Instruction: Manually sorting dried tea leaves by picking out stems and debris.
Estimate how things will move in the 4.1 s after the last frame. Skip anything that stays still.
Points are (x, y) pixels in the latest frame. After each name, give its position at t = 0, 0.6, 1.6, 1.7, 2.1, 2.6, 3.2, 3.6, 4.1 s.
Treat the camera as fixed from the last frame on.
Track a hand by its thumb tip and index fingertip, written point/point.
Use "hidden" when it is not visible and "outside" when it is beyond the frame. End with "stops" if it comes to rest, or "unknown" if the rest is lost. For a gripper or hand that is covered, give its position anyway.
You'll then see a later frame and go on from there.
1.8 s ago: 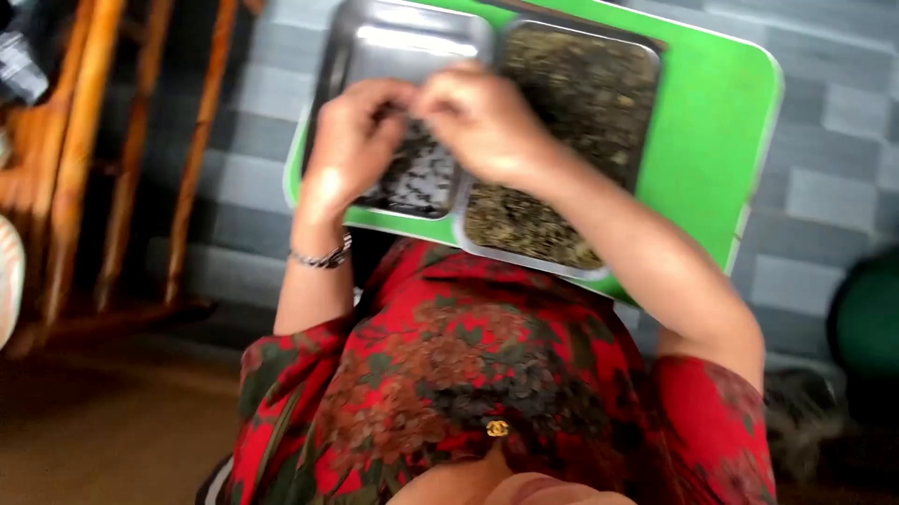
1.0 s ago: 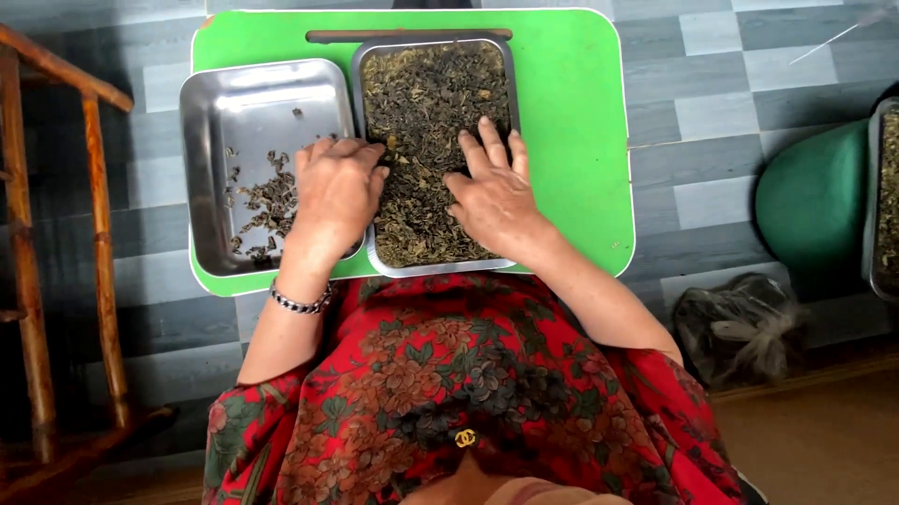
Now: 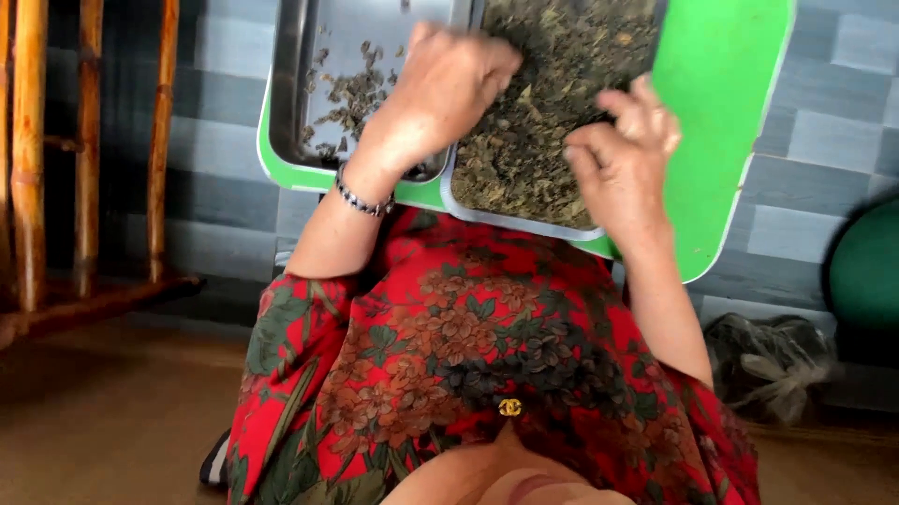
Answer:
left hand: (495, 63)/(477, 95) (489, 136)/(496, 112) (499, 94)/(518, 89) (506, 103)/(514, 80) (505, 124)/(502, 125) (524, 174)/(517, 157) (542, 131)/(537, 126) (540, 141)/(541, 129) (526, 111)/(544, 94)
right hand: (568, 144)/(575, 145) (517, 152)/(523, 143) (594, 114)/(582, 120) (590, 113)/(580, 119) (608, 102)/(590, 110) (587, 120)/(581, 106) (574, 136)/(574, 128) (571, 141)/(562, 147) (599, 133)/(590, 136)

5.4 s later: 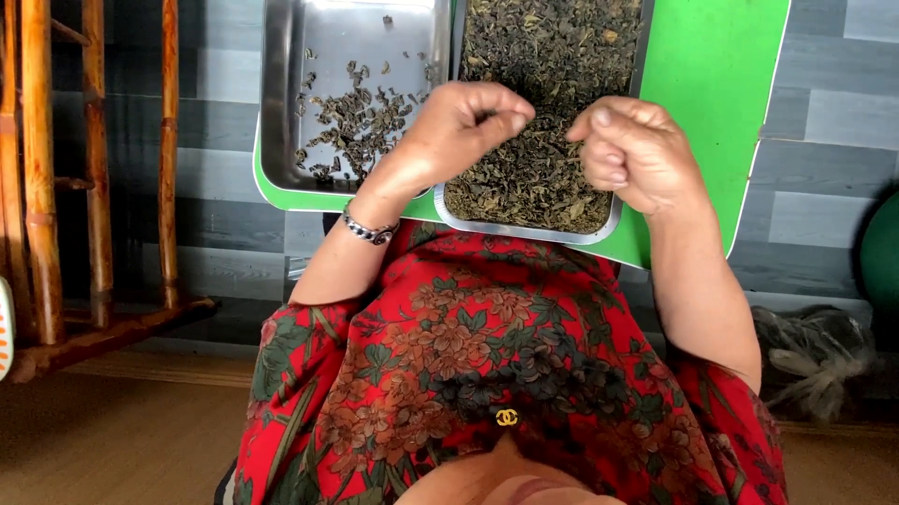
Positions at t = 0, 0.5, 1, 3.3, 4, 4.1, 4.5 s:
left hand: (521, 122)/(536, 117) (539, 159)/(536, 156) (537, 122)/(524, 136) (301, 53)/(302, 36) (308, 82)/(312, 79) (310, 78)/(312, 75) unknown
right hand: (590, 117)/(578, 136) (622, 132)/(608, 129) (554, 163)/(556, 140) (510, 165)/(513, 153) (535, 157)/(538, 130) (537, 157)/(540, 129) (544, 156)/(547, 132)

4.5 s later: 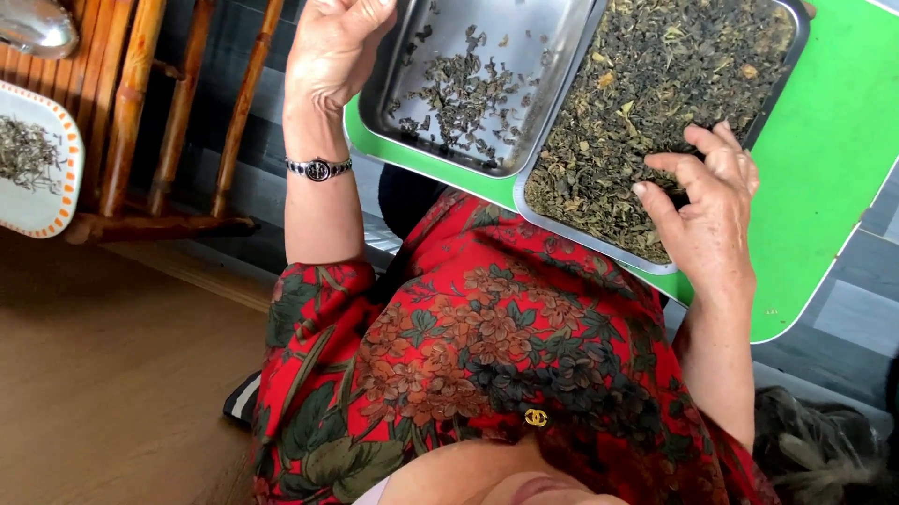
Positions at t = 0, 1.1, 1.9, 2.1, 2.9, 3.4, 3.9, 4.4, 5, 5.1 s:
right hand: (639, 186)/(651, 163) (615, 166)/(629, 172) (701, 160)/(703, 155) (700, 163)/(703, 151) (657, 177)/(654, 156) (677, 168)/(677, 169) (704, 158)/(692, 167) (756, 157)/(748, 169) (621, 186)/(629, 190) (631, 181)/(631, 186)

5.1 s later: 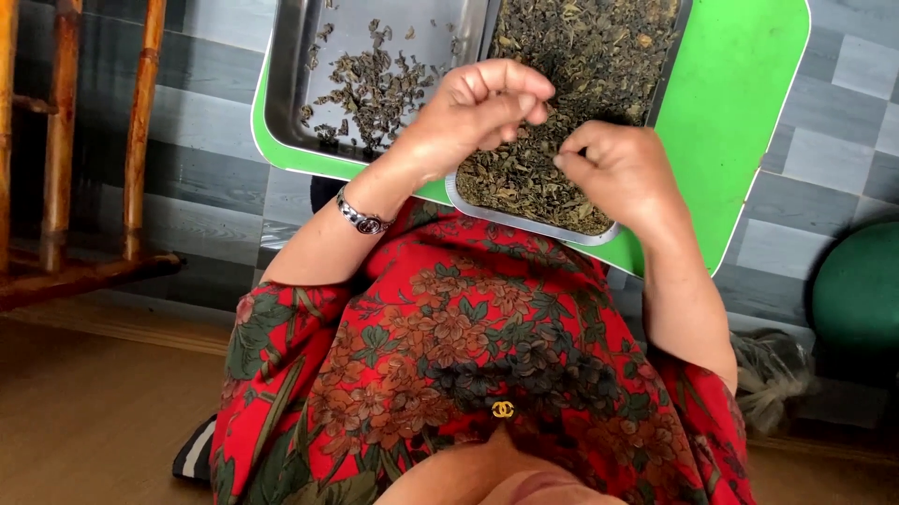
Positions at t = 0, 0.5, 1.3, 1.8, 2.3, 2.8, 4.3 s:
left hand: (533, 103)/(549, 94) (554, 145)/(571, 135) (540, 120)/(533, 123) (549, 158)/(553, 159) (539, 168)/(554, 167) (559, 152)/(559, 162) (527, 118)/(534, 117)
right hand: (560, 156)/(561, 160) (597, 146)/(586, 158) (538, 173)/(529, 165) (603, 150)/(602, 148) (601, 151)/(594, 143) (588, 161)/(587, 153) (564, 142)/(568, 147)

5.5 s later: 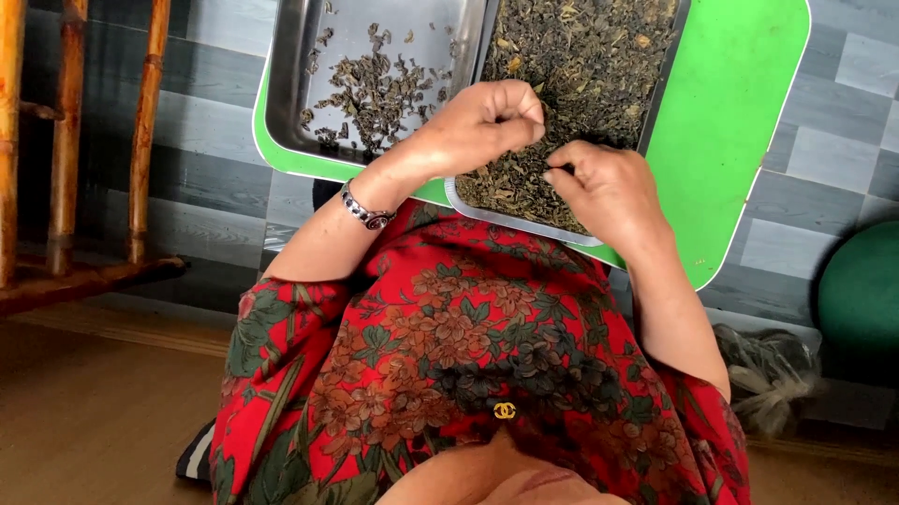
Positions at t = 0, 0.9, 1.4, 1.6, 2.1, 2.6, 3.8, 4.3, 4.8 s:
left hand: (535, 130)/(536, 137) (530, 114)/(556, 115) (528, 96)/(546, 98) (534, 104)/(550, 107) (562, 92)/(603, 97) (452, 25)/(483, 29) (506, 461)/(546, 387) (479, 219)/(535, 209) (547, 87)/(545, 115)
right hand: (546, 174)/(548, 167) (620, 146)/(612, 151) (559, 189)/(555, 191) (565, 172)/(565, 175) (542, 177)/(538, 130) (576, 222)/(601, 119) (551, 154)/(557, 142) (573, 143)/(572, 133) (650, 126)/(639, 126)

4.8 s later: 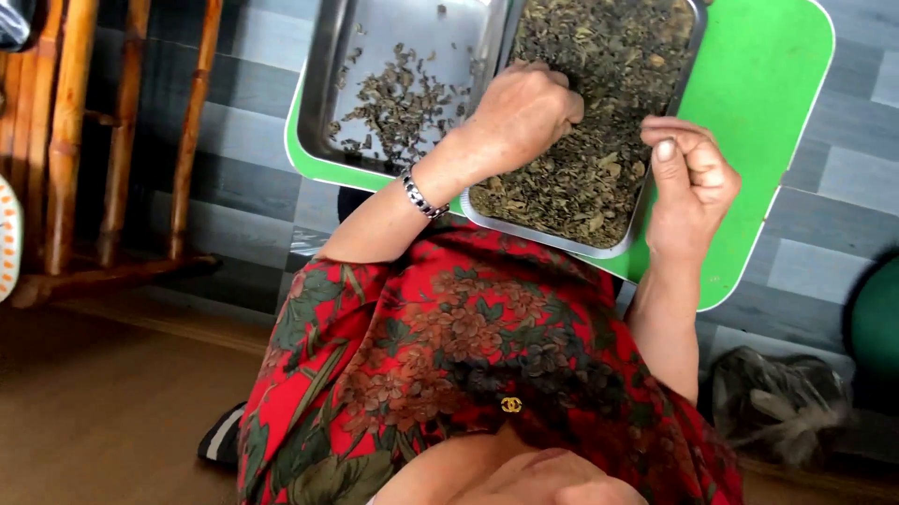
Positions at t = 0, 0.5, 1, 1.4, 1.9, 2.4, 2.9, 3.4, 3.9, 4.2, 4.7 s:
dark curled tea leaf: hidden hidden hidden hidden (582, 130) (563, 124) (555, 126) (532, 111) (523, 113) hidden hidden
left hand: (562, 101)/(559, 128) (569, 143)/(566, 141) (554, 110)/(547, 125) (569, 169)/(564, 148) (579, 135)/(567, 142) (561, 116)/(586, 101) (545, 92)/(575, 88) (522, 76)/(553, 66) (509, 69)/(540, 56) (523, 62)/(542, 45) (543, 74)/(552, 72)
right hand: (659, 139)/(649, 138) (675, 147)/(659, 150) (642, 159)/(652, 139) (655, 137)/(645, 131) (621, 133)/(619, 132) (624, 128)/(624, 126) (607, 128)/(607, 117) (589, 133)/(586, 142) (587, 122)/(586, 136) (598, 119)/(596, 120) (581, 112)/(587, 118)

